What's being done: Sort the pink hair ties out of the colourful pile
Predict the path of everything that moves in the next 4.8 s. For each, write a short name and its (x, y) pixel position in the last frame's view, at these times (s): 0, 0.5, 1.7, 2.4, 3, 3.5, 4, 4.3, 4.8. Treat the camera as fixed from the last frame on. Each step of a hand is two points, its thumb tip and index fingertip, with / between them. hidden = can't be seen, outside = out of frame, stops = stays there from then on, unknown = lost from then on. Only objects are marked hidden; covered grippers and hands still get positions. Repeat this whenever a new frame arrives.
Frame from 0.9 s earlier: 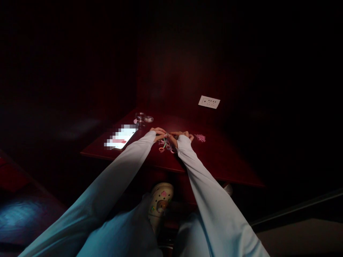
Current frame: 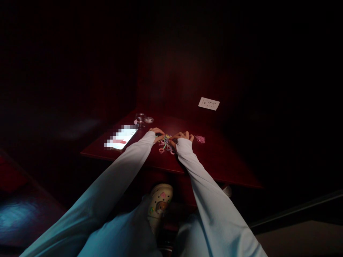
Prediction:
small pink hair tie: hidden hidden hidden (164, 141) (167, 135) (172, 134) (194, 136) (204, 137) hidden
left hand: (163, 136)/(164, 136) (163, 135)/(164, 136) (163, 135)/(164, 137) (163, 135)/(164, 136) (164, 134)/(164, 137) (166, 135)/(167, 137) (164, 134)/(165, 137) (165, 135)/(165, 137) (160, 129)/(163, 132)
right hand: (169, 137)/(170, 140) (171, 136)/(171, 139) (162, 144)/(162, 143) (162, 143)/(163, 144) (167, 134)/(168, 137) (171, 130)/(172, 133) unknown

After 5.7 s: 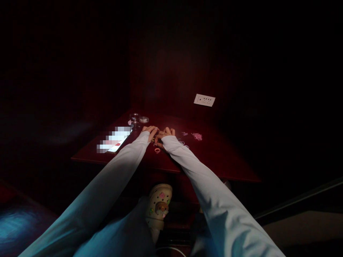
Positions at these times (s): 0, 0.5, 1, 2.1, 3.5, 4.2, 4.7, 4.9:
small pink hair tie: hidden hidden hidden (161, 132) hidden (202, 138) hidden hidden
left hand: (155, 128)/(159, 132) (155, 127)/(159, 132) (155, 127)/(159, 133) (162, 135)/(163, 135) (163, 137)/(161, 138) (162, 137)/(162, 139) (159, 132)/(161, 135) (158, 130)/(161, 134)
right hand: (154, 143)/(156, 144) (157, 140)/(158, 140) (157, 144)/(156, 143) (157, 129)/(157, 130) unknown

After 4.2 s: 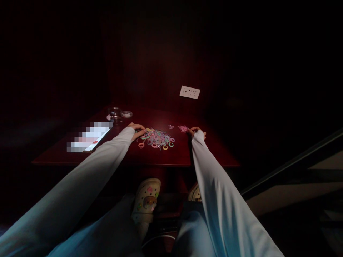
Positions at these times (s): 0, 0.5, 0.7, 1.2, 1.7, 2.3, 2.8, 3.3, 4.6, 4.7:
left hand: (146, 131)/(145, 132) (141, 126)/(145, 128) (140, 124)/(145, 127) (141, 128)/(142, 127) (139, 129)/(138, 126) (149, 136)/(149, 130) (148, 120)/(154, 124) (156, 136)/(162, 136) (154, 135)/(156, 134) (154, 134)/(154, 134)

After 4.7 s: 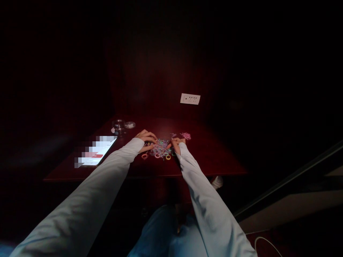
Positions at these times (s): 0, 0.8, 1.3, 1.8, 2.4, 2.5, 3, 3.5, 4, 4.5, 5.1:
left hand: (156, 145)/(157, 144) (151, 137)/(149, 141) (151, 137)/(150, 139) (154, 143)/(154, 140) (153, 142)/(152, 142) (153, 142)/(152, 141) (155, 147)/(156, 143) (153, 137)/(151, 141) (143, 129)/(144, 133) (154, 140)/(158, 134) (156, 144)/(156, 146)
right hand: (170, 137)/(166, 148) (169, 141)/(167, 142) (164, 146)/(164, 144) (167, 144)/(167, 144) (165, 143)/(165, 144) (164, 144)/(164, 144) (167, 141)/(167, 140) (169, 141)/(167, 143) (161, 147)/(163, 143) (167, 144)/(166, 143) (166, 142)/(167, 139)

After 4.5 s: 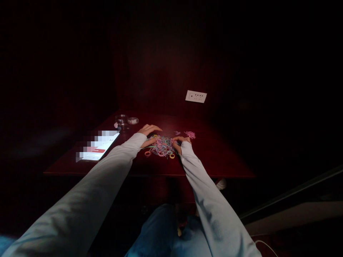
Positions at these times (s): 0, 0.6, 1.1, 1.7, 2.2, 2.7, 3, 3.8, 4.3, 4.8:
left hand: (158, 138)/(162, 132) (160, 142)/(160, 144) (159, 140)/(158, 141) stops
right hand: (171, 142)/(170, 141) (171, 141)/(171, 138) (177, 140)/(173, 138) (180, 141)/(173, 144) (175, 142)/(170, 142) (177, 143)/(171, 145) (175, 143)/(169, 141) (169, 147)/(168, 144) (167, 146)/(169, 146) (171, 142)/(172, 142)

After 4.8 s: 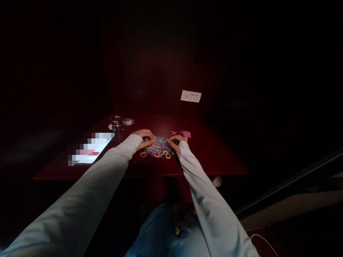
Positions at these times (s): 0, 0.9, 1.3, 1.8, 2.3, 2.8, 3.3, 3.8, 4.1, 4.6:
small pink hair tie: hidden hidden hidden hidden hidden (166, 139) (165, 139) (190, 132) (190, 134) (189, 134)
left hand: (154, 139)/(151, 142) (163, 144)/(160, 143) (163, 144)/(162, 143) (162, 143)/(161, 143) (162, 141)/(160, 142) (161, 141)/(160, 142) (161, 141)/(159, 142) (160, 139)/(160, 138) stops
right hand: (167, 141)/(167, 142) (166, 139)/(166, 141) (166, 138)/(166, 140) (167, 138)/(167, 140) (165, 140)/(164, 138) (165, 140)/(164, 139) (165, 140)/(165, 141) (190, 131)/(188, 133) (190, 133)/(190, 135) (189, 134)/(190, 136)

